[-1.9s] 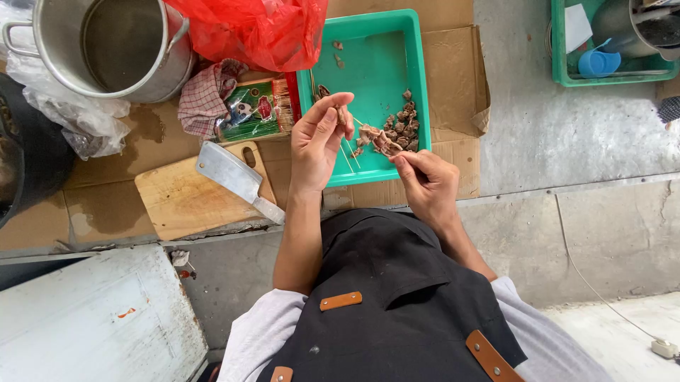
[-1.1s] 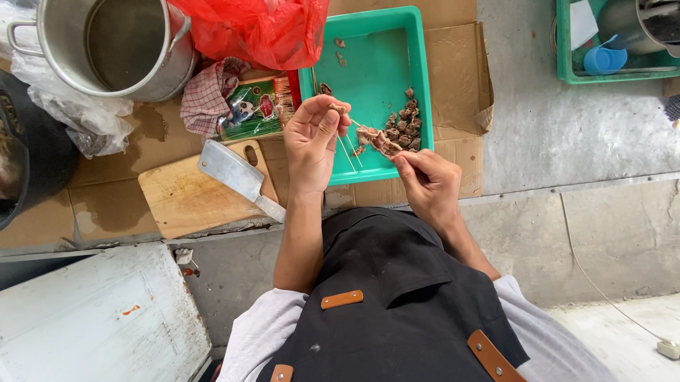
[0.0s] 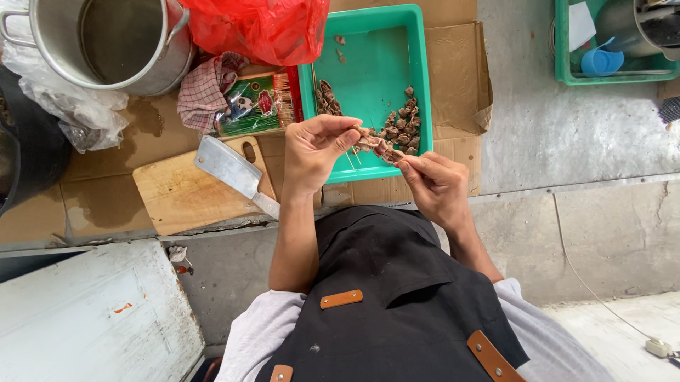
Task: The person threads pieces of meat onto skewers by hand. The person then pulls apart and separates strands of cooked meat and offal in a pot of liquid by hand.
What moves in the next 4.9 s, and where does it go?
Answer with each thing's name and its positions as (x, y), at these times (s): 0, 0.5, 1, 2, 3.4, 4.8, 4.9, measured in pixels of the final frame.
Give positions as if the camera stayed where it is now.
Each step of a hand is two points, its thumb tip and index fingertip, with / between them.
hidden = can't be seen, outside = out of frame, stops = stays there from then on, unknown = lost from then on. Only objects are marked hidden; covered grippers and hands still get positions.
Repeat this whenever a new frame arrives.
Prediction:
bamboo skewer with meat: (380, 147) (365, 139) (326, 126) hidden hidden hidden hidden
small piece of cooked meat: (362, 133) (347, 121) hidden hidden hidden hidden hidden
large bundle of pale offal strands: hidden hidden (9, 153) (9, 153) outside (16, 121) (20, 125)
left hand: (355, 134)/(357, 121) (346, 139)/(351, 108) (316, 118)/(303, 101) (96, 284)/(99, 271) outside (10, 149)/outside (10, 154)/outside
right hand: (403, 163)/(401, 156) (383, 160)/(377, 161) (346, 148)/(342, 143) (143, 228)/(131, 222) (21, 153)/outside (23, 145)/outside (22, 149)/(8, 107)

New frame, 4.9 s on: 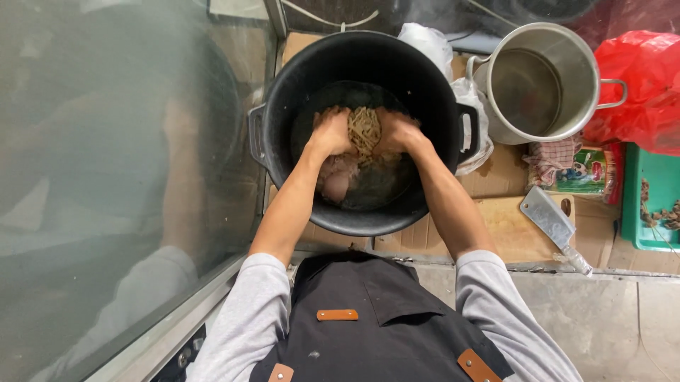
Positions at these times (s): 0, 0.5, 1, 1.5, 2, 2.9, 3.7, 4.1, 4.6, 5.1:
large bundle of pale offal strands: (363, 129) (367, 122) (369, 135) (371, 143) (366, 143) (380, 141) (366, 137) (365, 141) (365, 134) (373, 128)
left hand: (356, 155)/(348, 108) (346, 122)/(355, 106) (359, 139)/(358, 105) (358, 165)/(359, 115) (343, 145)/(349, 118) (367, 164)/(367, 122) (360, 136)/(347, 123) (370, 140)/(358, 134) (362, 158)/(349, 117) (367, 150)/(360, 107)
right hand: (374, 155)/(375, 112) (382, 129)/(382, 106) (375, 165)/(378, 111) (386, 165)/(382, 117) (381, 164)/(388, 122) (385, 154)/(385, 120) (372, 142)/(402, 94) (374, 146)/(393, 109) (377, 149)/(381, 117) (383, 133)/(386, 111)

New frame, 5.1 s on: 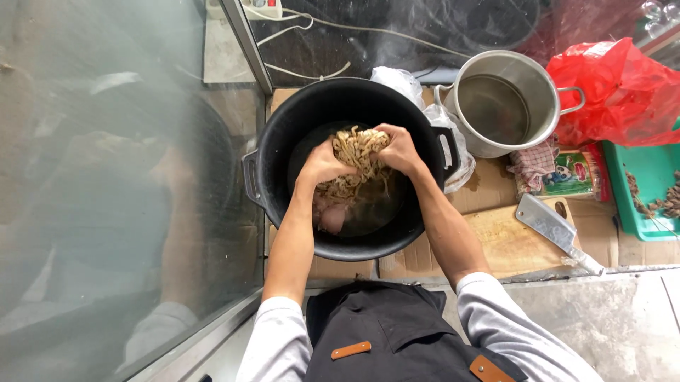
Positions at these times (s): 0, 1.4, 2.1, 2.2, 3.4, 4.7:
large bundle of pale offal strands: (358, 154) (354, 148) (353, 170) (352, 162) (356, 162) (365, 148)
left hand: (356, 174)/(343, 137) (359, 158)/(341, 126) (346, 157)/(333, 144) (343, 161)/(325, 143) (350, 169)/(342, 140) (364, 158)/(342, 141)
right hand: (368, 156)/(367, 137) (364, 142)/(373, 131) (365, 148)/(374, 127) (366, 158)/(375, 133) (351, 165)/(358, 130) (370, 132)/(376, 126)

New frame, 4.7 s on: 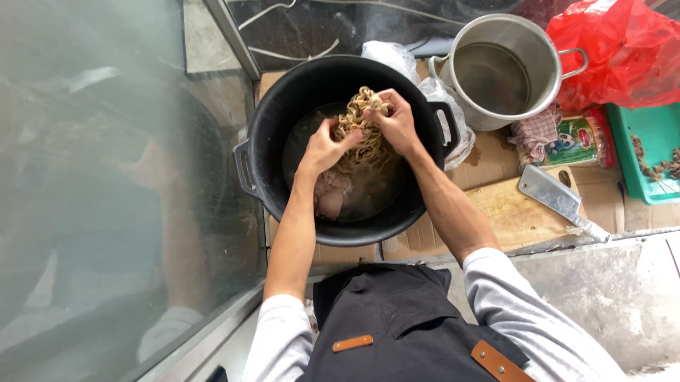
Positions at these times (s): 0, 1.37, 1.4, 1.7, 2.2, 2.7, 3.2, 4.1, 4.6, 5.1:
large bundle of pale offal strands: (361, 125) (355, 145) (354, 145) (361, 136) (356, 131) (351, 137) (351, 133) (356, 128) (357, 120) (358, 110)
left hand: (361, 137)/(337, 120) (341, 128)/(323, 135) (338, 129)/(322, 136) (364, 168)/(344, 116) (358, 149)/(338, 121) (346, 139)/(345, 118) (347, 125)/(334, 116) (368, 146)/(346, 106) (369, 136)/(340, 102) (358, 125)/(325, 89)
right hand: (365, 108)/(371, 101) (361, 121)/(367, 114) (361, 120)/(367, 114) (362, 120)/(369, 116) (361, 115)/(371, 102) (360, 135)/(349, 94) (356, 110)/(362, 112) (382, 96)/(378, 102) (380, 100)/(383, 97) (374, 139)/(383, 68)

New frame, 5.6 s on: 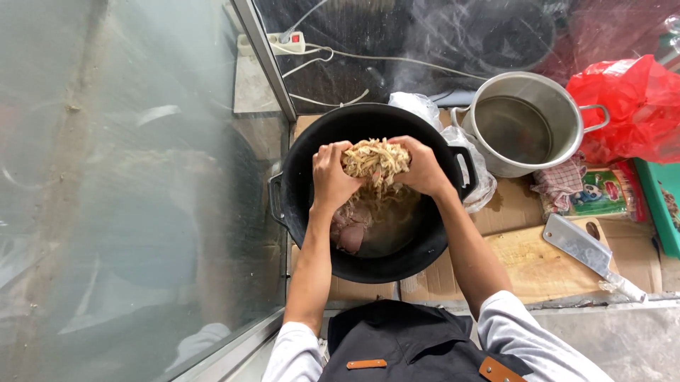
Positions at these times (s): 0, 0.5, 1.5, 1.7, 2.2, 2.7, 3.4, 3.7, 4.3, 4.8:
large bundle of pale offal strands: (375, 163) (371, 173) (374, 169) (374, 169) (379, 171) (385, 174) (399, 168) (400, 176) (378, 170) (373, 160)
left hand: (377, 172)/(350, 146) (367, 181)/(351, 158) (369, 174)/(351, 154) (361, 171)/(349, 152) (370, 174)/(351, 155) (362, 175)/(351, 159) (394, 191)/(382, 152) (386, 190)/(386, 158) (367, 164)/(372, 158) (347, 145)/(364, 137)
right hand: (391, 178)/(389, 141) (383, 188)/(387, 157) (382, 178)/(389, 151) (385, 176)/(395, 152) (402, 168)/(396, 146) (403, 161)/(399, 135) (395, 146)/(398, 118) (387, 140)/(398, 119) (394, 153)/(402, 136) (373, 181)/(374, 151)

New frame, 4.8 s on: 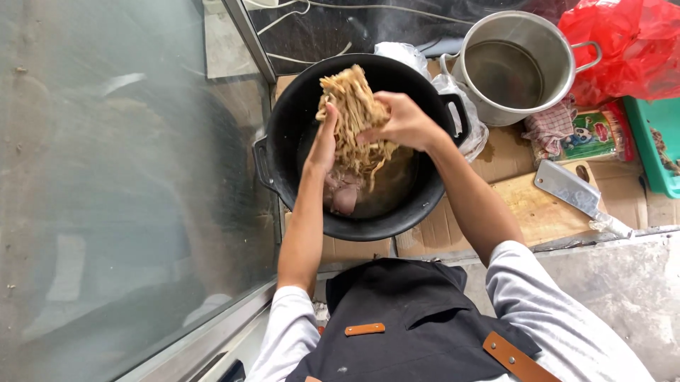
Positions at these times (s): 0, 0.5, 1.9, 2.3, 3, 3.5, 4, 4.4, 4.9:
large bundle of pale offal strands: (356, 119) (343, 60) (313, 126) (314, 124) (321, 129) stops
small clump of offal strands: hidden hidden hidden (387, 140) (385, 148) (387, 139) (385, 160) (388, 150) (382, 182)
small pink scrap of meat: hidden hidden hidden hidden (367, 134) (342, 139) (337, 182) hidden hidden
left hand: (328, 105)/(347, 95) (360, 72)/(348, 60) (320, 140)/(290, 121) (319, 142)/(290, 118) (366, 146)/(364, 138) (343, 136)/(342, 139) (326, 182)/(331, 176) (323, 148)/(325, 145) (347, 167)/(353, 145)
right hand: (359, 142)/(358, 110) (374, 57)/(371, 49) (382, 179)/(369, 167) (383, 137)/(381, 124) (369, 126)/(374, 128) (376, 120)/(384, 119) (375, 165)/(369, 136) (370, 195)/(347, 149) (375, 185)/(369, 181)

